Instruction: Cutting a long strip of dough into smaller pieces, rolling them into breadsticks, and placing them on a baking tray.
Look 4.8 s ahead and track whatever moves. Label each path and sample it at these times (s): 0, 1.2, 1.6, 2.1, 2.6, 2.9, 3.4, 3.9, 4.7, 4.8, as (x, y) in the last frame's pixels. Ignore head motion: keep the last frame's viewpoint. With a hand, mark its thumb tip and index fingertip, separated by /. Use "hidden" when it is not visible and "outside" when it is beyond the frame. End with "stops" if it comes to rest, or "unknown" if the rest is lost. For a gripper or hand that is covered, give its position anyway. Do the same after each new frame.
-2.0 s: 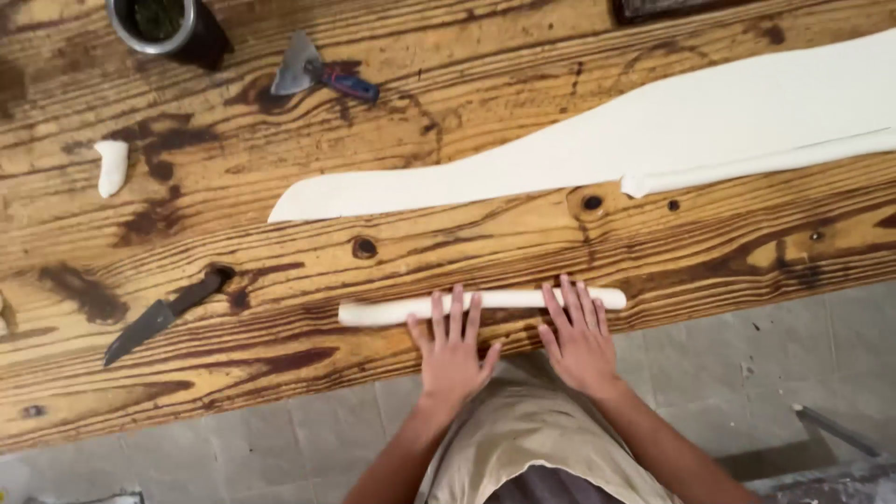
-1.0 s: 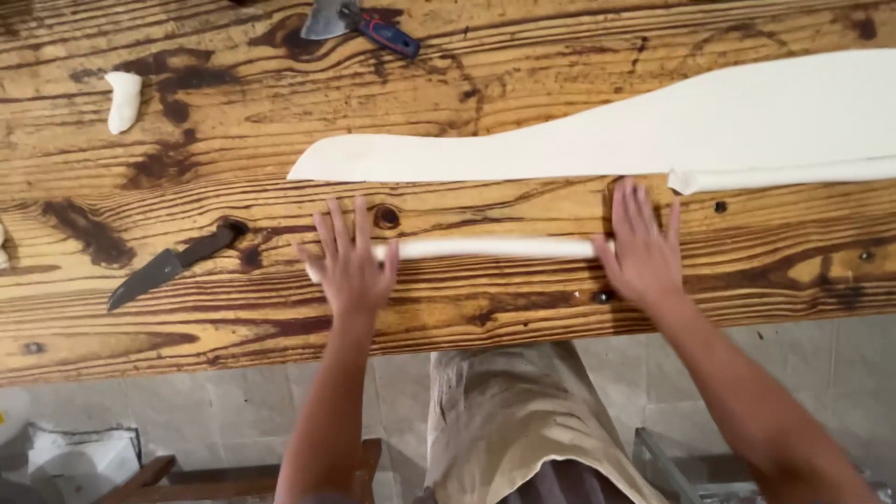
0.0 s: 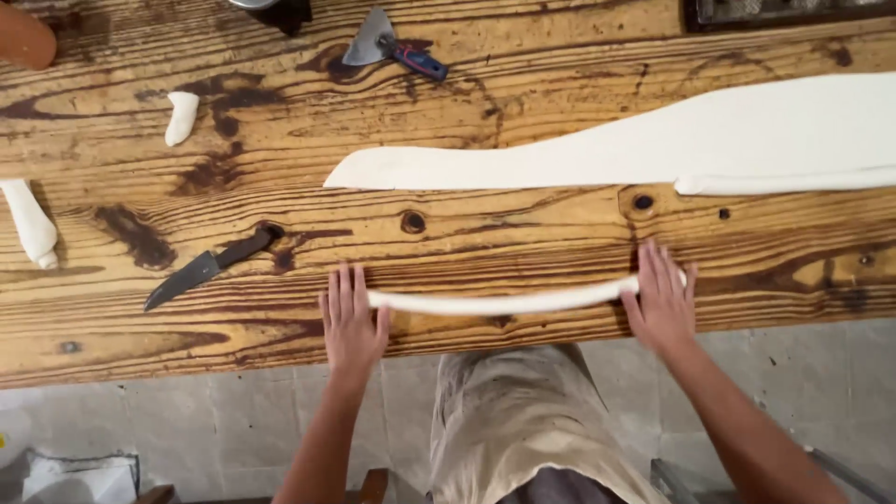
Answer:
rolled white dough stick: (504, 305) (504, 315) (493, 265) (501, 246) (490, 283) (482, 226) (494, 281) (492, 251) (487, 256) (490, 248)
small cone-shaped dough scrap: hidden hidden hidden hidden hidden hidden hidden (350, 265) (351, 230) (358, 237)
small teardrop-shaped dough scrap: hidden hidden hidden hidden hidden hidden hidden (650, 262) (649, 235) (640, 222)
left hand: (388, 300)/(358, 263) (366, 306)/(384, 278) (348, 231)/(330, 191) (365, 204)/(361, 167) (372, 259)/(370, 223) (350, 192)/(335, 155) (381, 271)/(379, 225) (374, 258)/(370, 217) (372, 217)/(378, 182) (379, 237)/(387, 202)
right hand: (621, 289)/(639, 246) (653, 279)/(630, 247) (623, 211)/(624, 174) (627, 180)/(635, 146) (622, 236)/(627, 202) (613, 165)/(644, 127) (620, 244)/(635, 201) (629, 236)/(646, 197) (613, 202)/(619, 175) (601, 224)/(593, 199)

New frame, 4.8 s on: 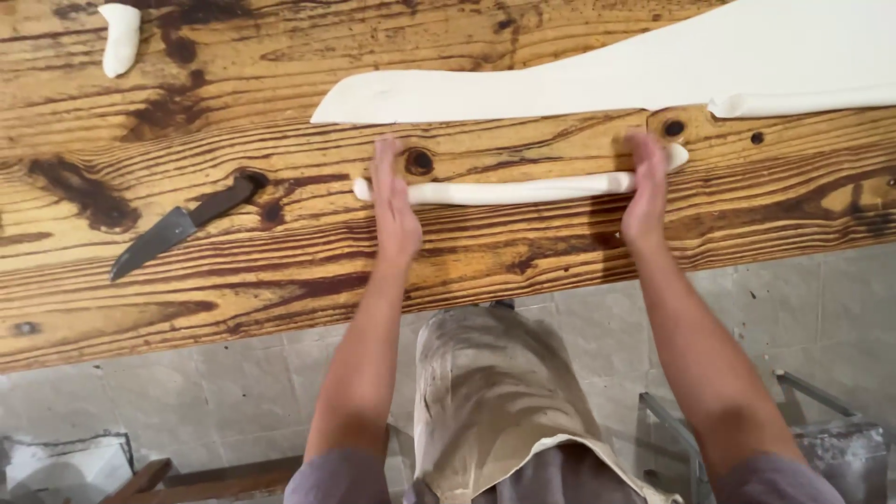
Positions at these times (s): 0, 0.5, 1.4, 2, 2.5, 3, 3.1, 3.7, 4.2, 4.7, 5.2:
rolled white dough stick: (518, 192) (515, 173) (525, 215) (495, 224) (488, 230) (469, 212) (465, 199) (462, 226) (455, 192) (444, 187) (442, 202)
rolled white dough stick: hidden hidden hidden hidden hidden hidden hidden (583, 217) (589, 192) (583, 177) (582, 186)
left hand: (392, 185)/(396, 144) (401, 185)/(399, 147) (487, 247)/(489, 201) (373, 237)/(363, 207) (382, 234)/(363, 203) (379, 230)/(364, 195) (377, 228)/(362, 193) (373, 233)/(361, 201) (372, 247)/(364, 211) (379, 247)/(368, 209) (391, 237)/(372, 196)
right hand: (643, 158)/(630, 130) (615, 174)/(612, 144) (572, 245)/(580, 207) (542, 155)/(515, 139) (541, 176)/(510, 162) (515, 171)/(497, 149) (511, 137)/(494, 117) (507, 194)/(503, 158) (518, 179)/(504, 148) (490, 131)/(504, 84) (493, 144)/(517, 96)

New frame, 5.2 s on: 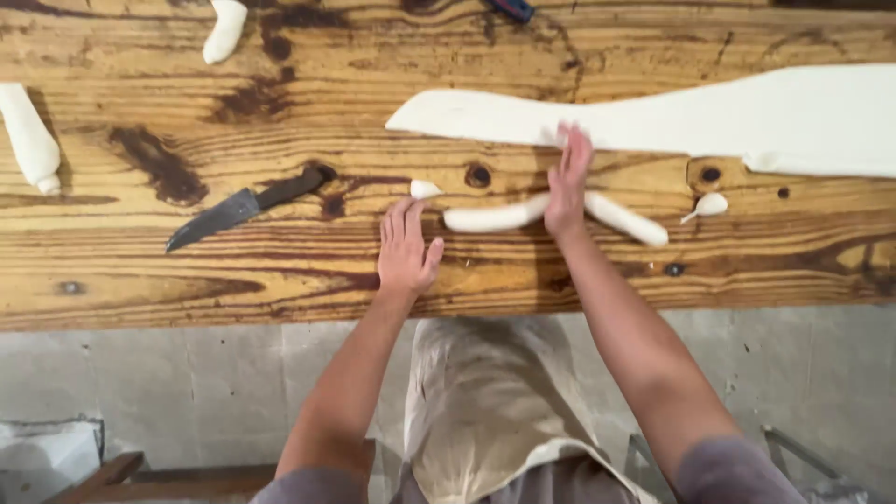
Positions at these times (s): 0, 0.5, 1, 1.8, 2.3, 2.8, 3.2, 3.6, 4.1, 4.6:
rolled white dough stick: (493, 220) (493, 198) (493, 207) (509, 259) (526, 191) (510, 205) stops
rolled white dough stick: (626, 220) (630, 206) (630, 206) (630, 206) (630, 206) (639, 203) (636, 279) (645, 254) (650, 234) (644, 293)
left hand: (442, 247)/(427, 206) (479, 223)/(469, 178) (467, 225)/(473, 197) (493, 290)/(506, 259) (531, 149)/(526, 101) (599, 225)/(608, 184) (606, 291)/(612, 262) (626, 242)/(630, 212) (658, 220)/(641, 171) (633, 325)/(643, 290)
right hand: (552, 172)/(577, 132) (536, 202)/(535, 172) (524, 226)/(527, 196) (525, 283)/(522, 247) (562, 149)/(577, 109) (639, 229)/(659, 194) (657, 285)/(653, 262) (655, 247)/(655, 208) (643, 218)/(652, 174) (648, 326)/(641, 292)

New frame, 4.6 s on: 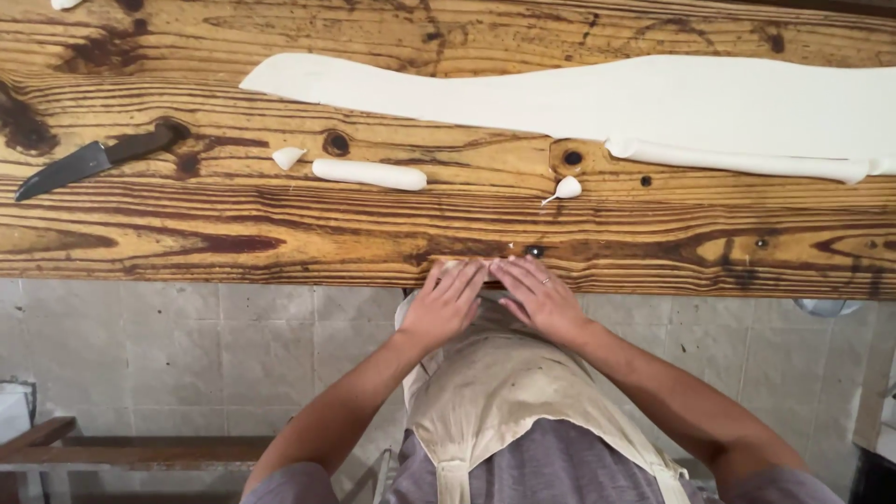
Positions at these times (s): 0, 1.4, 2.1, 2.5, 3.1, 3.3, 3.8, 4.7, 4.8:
rolled white dough stick: (487, 269) (480, 279) (433, 310) (355, 301) (248, 284) (221, 277) (180, 221) (164, 244) (167, 243)
small cone-shaped dough scrap: (287, 158) (287, 158) (287, 158) (287, 158) (287, 158) (287, 158) (287, 158) (258, 118) (255, 114)
small teardrop-shaped dough scrap: (567, 188) hidden (558, 199) (539, 207) (524, 201) (520, 199) (512, 208) hidden hidden
left hand: (480, 301)/(487, 266) (477, 289)/(478, 270) (435, 320)/(443, 287) (367, 312)/(366, 264) (268, 291)/(255, 252) (241, 280)/(228, 244) (199, 239)/(185, 207) (136, 242)/(159, 237) (144, 237)/(158, 237)
right hand: (498, 303)/(490, 268) (501, 198)/(495, 166) (550, 189)/(544, 163) (522, 207)/(520, 175) (498, 252)/(489, 222) (514, 187)/(519, 156) (487, 199)/(487, 193) (272, 167)/(268, 161) (213, 134)/(209, 121)

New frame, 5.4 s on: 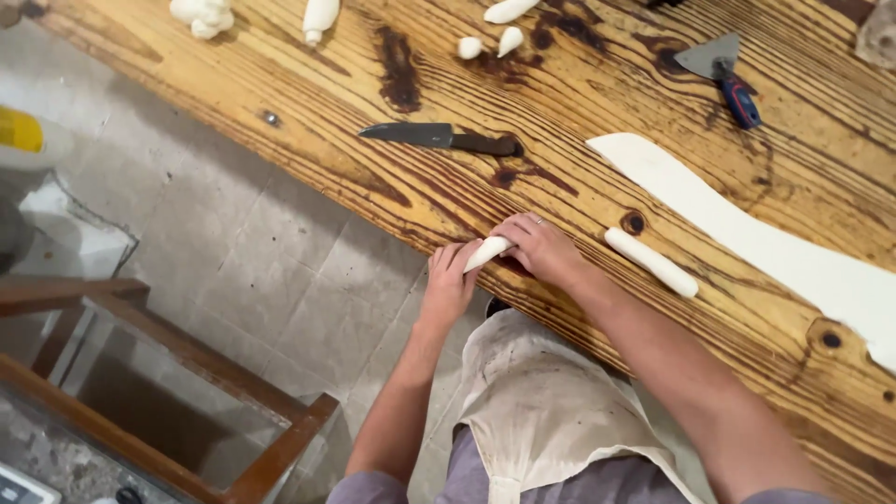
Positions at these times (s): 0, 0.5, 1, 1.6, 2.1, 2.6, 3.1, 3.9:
rolled white dough stick: (651, 262) (651, 262) (646, 261) (686, 331) outside outside outside outside
rolled white dough stick: (484, 253) (648, 305) (806, 425) outside outside outside outside outside
left hand: (483, 268)/(480, 242) (617, 302)/(616, 261) (647, 286)/(651, 249) (710, 347)/(700, 319) outside outside outside outside
right hand: (500, 258)/(496, 233) (667, 288)/(650, 275) (816, 409)/(793, 392) outside outside outside outside outside

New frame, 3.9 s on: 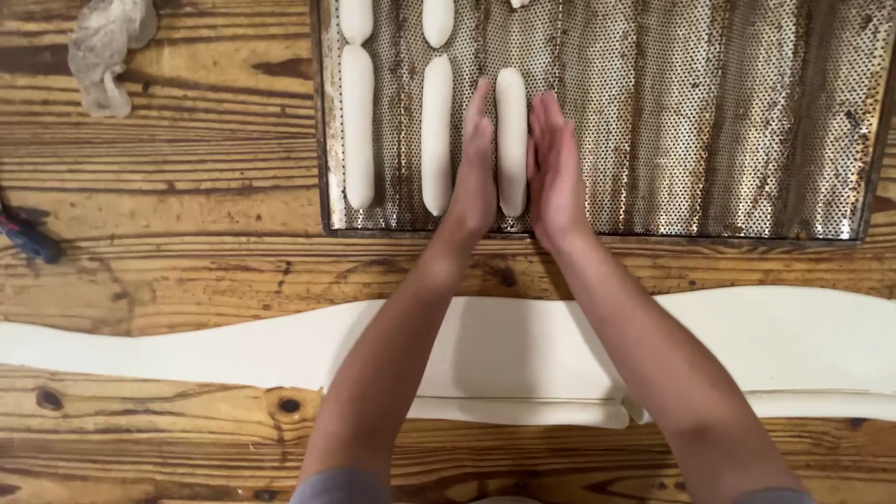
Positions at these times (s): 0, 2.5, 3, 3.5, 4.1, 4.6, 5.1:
rolled white dough stick: (512, 143) (507, 162) (475, 115) (487, 126) (478, 111) (452, 141) (452, 141)
rolled white dough stick: (519, 3) hidden hidden (459, 1) stops
left hand: (486, 119)/(482, 80) (555, 67)/(532, 5) (535, 210)/(547, 151) (464, 131)/(490, 93) (486, 147)/(499, 100) (410, 34)/outside (416, 36)/outside

